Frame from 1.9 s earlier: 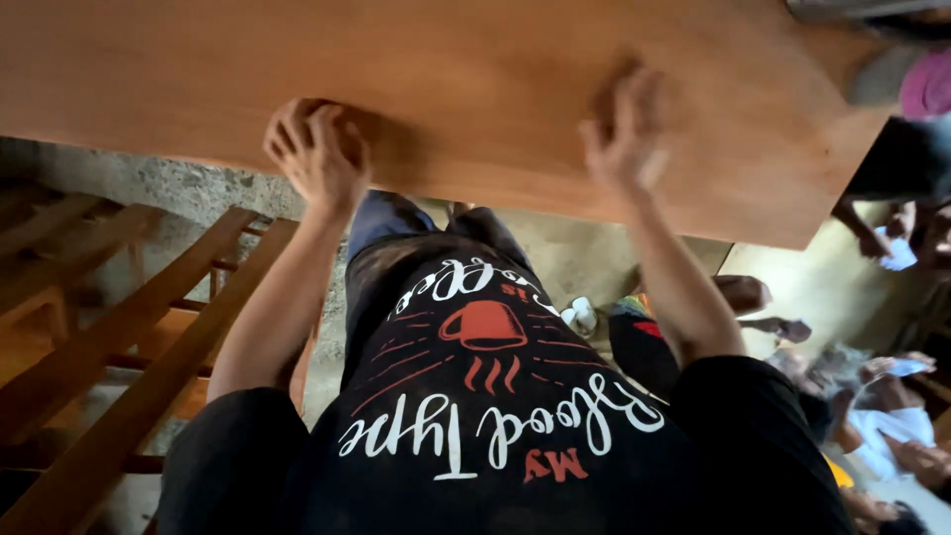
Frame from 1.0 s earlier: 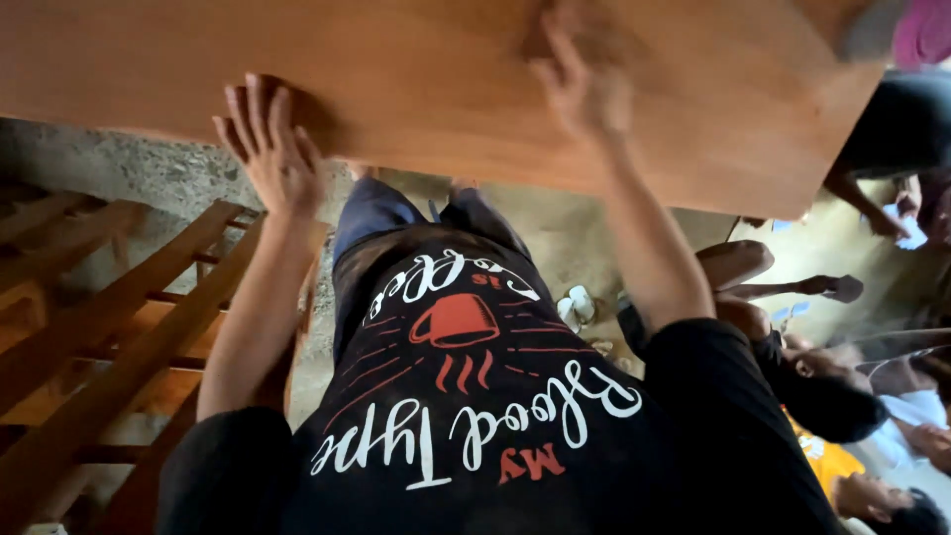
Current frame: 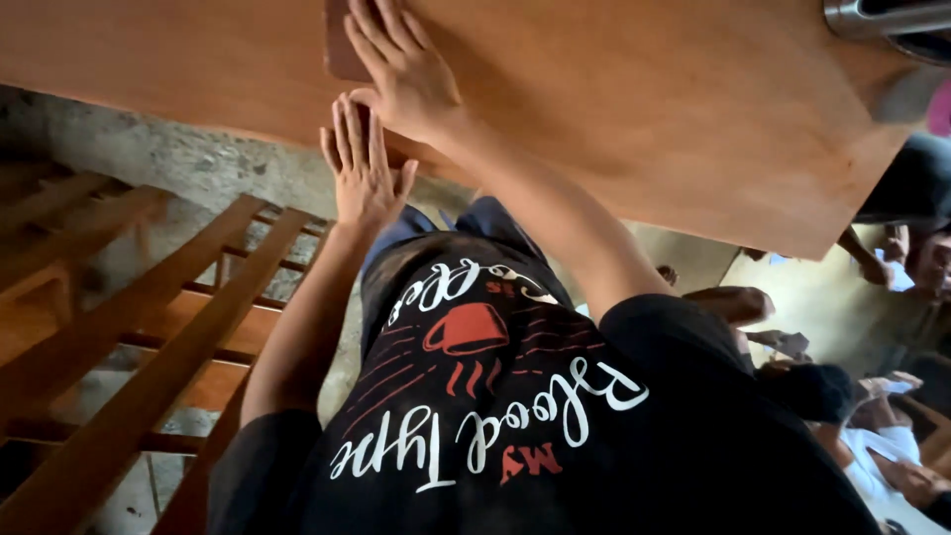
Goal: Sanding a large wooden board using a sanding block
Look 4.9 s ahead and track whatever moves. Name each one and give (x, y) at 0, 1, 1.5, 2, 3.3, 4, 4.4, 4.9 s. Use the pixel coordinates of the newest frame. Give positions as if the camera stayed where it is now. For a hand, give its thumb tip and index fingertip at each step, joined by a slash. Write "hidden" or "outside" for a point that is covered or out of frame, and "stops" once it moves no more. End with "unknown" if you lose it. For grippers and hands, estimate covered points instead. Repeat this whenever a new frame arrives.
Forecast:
reddish-brown sanding block: (357, 42) (726, 178) (357, 91) (602, 162) (483, 123) outside outside outside
left hand: (414, 155)/(369, 106) (373, 150)/(345, 119) (315, 147)/(291, 118) (286, 144)/(277, 115) (333, 240)/(318, 232) (152, 150)/(159, 149) outside outside
right hand: (350, 94)/(350, 18) (684, 186)/(740, 159) (347, 160)/(348, 80) (585, 194)/(600, 152) (462, 200)/(466, 107) outside outside outside

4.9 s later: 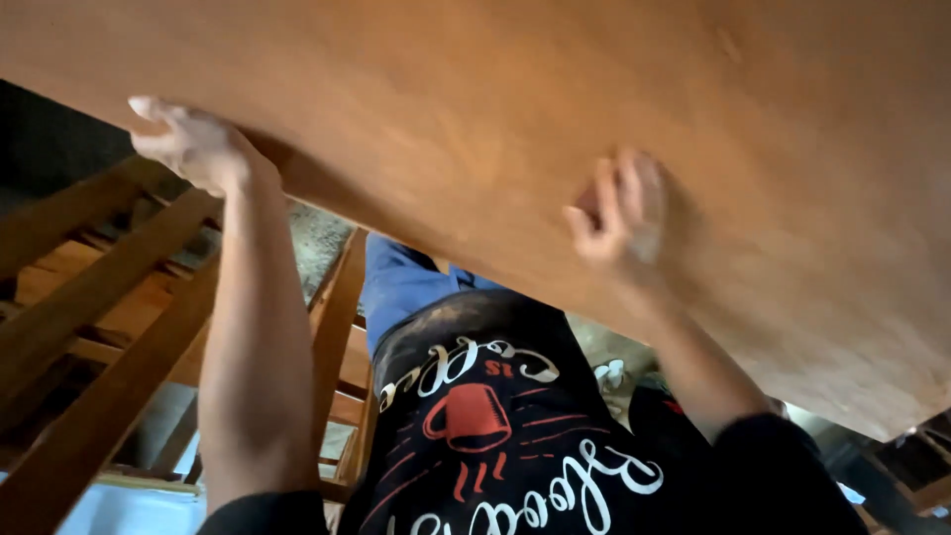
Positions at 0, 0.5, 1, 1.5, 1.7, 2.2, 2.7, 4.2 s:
reddish-brown sanding block: (606, 196) (525, 153) (377, 40) (428, 32) (496, 74) outside (649, 177) (559, 62)
left hand: (128, 105)/(131, 131) (123, 123)/(134, 142) (135, 127)/(147, 145) (133, 126)/(141, 143) (140, 123)/(141, 144) (152, 124)/(130, 146) (151, 122)/(135, 145) outside
right hand: (564, 199)/(599, 159) (484, 185)/(502, 130) (363, 93)/(378, 23) (389, 76)/(421, 3) (451, 102)/(480, 36) (373, 43)/outside (603, 185)/(659, 156) (517, 77)/(575, 50)

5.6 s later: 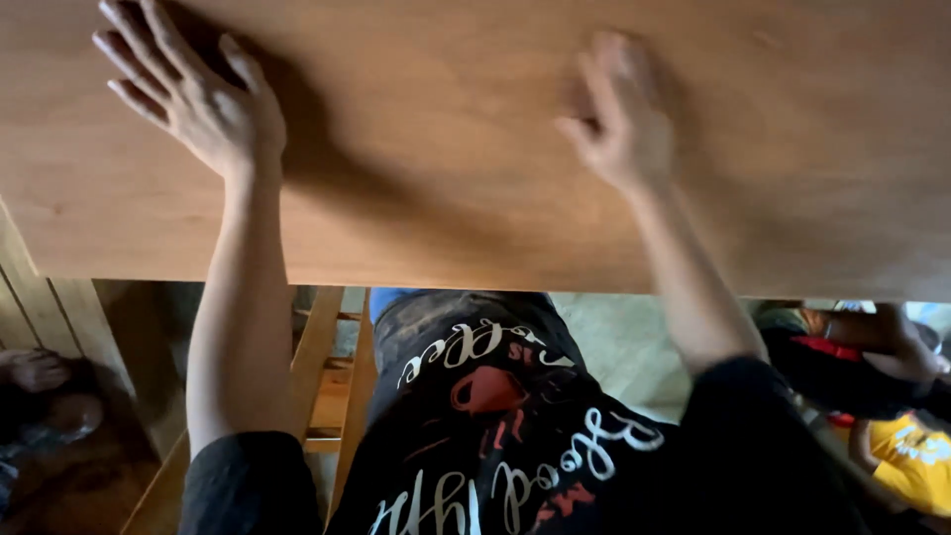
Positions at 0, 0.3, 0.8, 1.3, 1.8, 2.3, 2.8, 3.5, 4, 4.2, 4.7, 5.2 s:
reddish-brown sanding block: (602, 86) (380, 57) (416, 53) (509, 71) (597, 81) (619, 79) (557, 74) (589, 104) (610, 96) (503, 86) (535, 89) (583, 101)
left hand: (223, 37)/(141, 1) (223, 37)/(148, 12) (228, 40)/(142, 3) (231, 39)/(145, 5) (234, 44)/(146, 5) (232, 46)/(148, 9) (233, 41)/(146, 3) (233, 46)/(146, 8) (231, 45)/(145, 7) (232, 45)/(147, 8) (213, 47)/(146, 7) (271, 63)/(222, 29)
right hand: (554, 116)/(578, 58) (370, 113)/(377, 33) (383, 112)/(395, 32) (452, 117)/(485, 44) (514, 108)/(566, 47) (562, 105)/(601, 53) (515, 103)/(535, 45) (517, 120)/(554, 73) (563, 122)/(591, 75) (443, 123)/(474, 53) (506, 119)/(518, 65) (545, 123)/(577, 80)

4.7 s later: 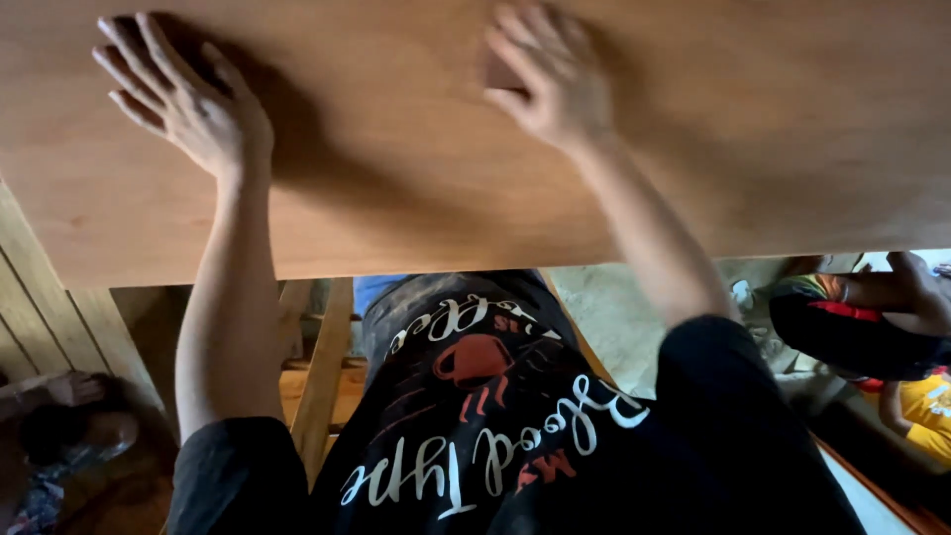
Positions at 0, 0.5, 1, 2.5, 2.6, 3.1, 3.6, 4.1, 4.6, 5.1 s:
reddish-brown sanding block: (513, 58) (563, 68) (419, 77) (299, 11) (377, 6) (282, 13) (301, 4) outside outside outside
left hand: (201, 49)/(135, 15) (257, 59)/(207, 29) (459, 124)/(437, 61) (376, 43)/outside (447, 50)/outside (354, 39)/outside (383, 46)/outside (426, 37)/outside (520, 38)/outside (622, 37)/outside
right hand: (488, 90)/(493, 35) (528, 94)/(555, 47) (670, 70)/(708, 40) (685, 77)/(704, 56) (683, 78)/(703, 56) (683, 77)/(702, 56) (688, 73)/(706, 52) stops

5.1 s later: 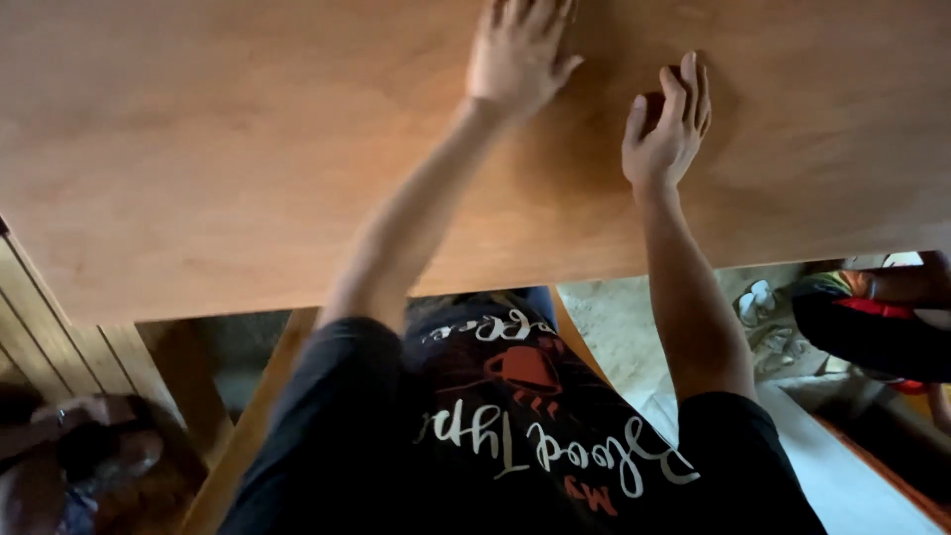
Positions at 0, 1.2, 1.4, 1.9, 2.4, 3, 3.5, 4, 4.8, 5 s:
reddish-brown sanding block: (535, 15) (412, 33) (609, 14) (405, 18) (318, 50) (356, 56) (433, 54) (595, 38) (524, 35) (282, 67)
left hand: (573, 56)/outside (473, 60)/(445, 6) (646, 46)/outside (471, 69)/(441, 43) (393, 80)/(366, 23) (423, 83)/(400, 30) (482, 101)/(473, 29) (617, 88)/(615, 23) (563, 82)/(562, 24) (348, 82)/(315, 39)

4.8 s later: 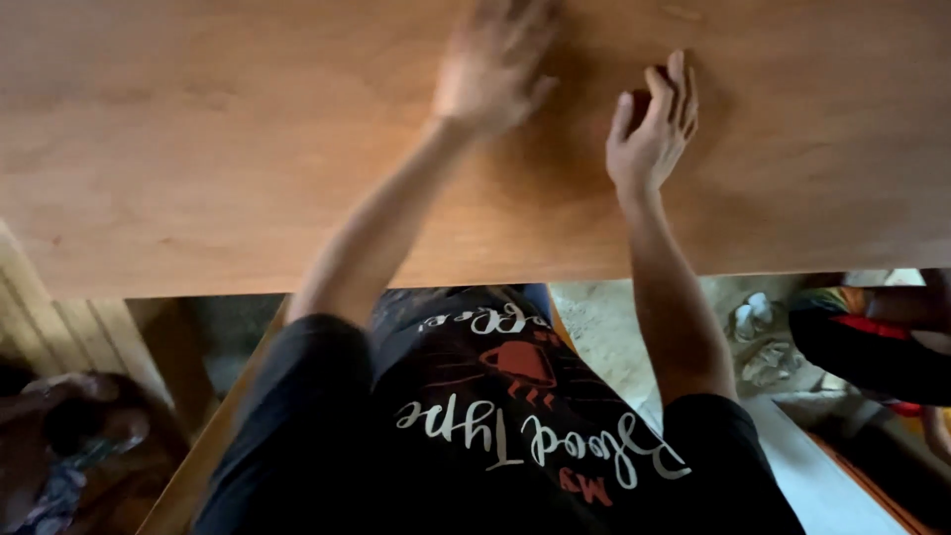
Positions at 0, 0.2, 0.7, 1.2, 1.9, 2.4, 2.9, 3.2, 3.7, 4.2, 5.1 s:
reddish-brown sanding block: (510, 30) (264, 51) (543, 33) (295, 33) (117, 48) (439, 85) (431, 91) (423, 30) outside outside outside
left hand: (548, 79)/(548, 20) (331, 69)/(298, 25) (583, 68)/(581, 7) (358, 45)/(315, 18) (161, 21)/(135, 18) (478, 123)/(444, 55) (140, 135)/(61, 112) outside outside outside outside
right hand: (634, 91)/(650, 71) (631, 94)/(651, 73) (634, 93)/(651, 73) (632, 89)/(648, 69) (636, 90)/(651, 72) (640, 82)/(654, 63) (416, 132)/(425, 78) (388, 52)/(410, 7) (7, 19)/outside (38, 24)/outside outside

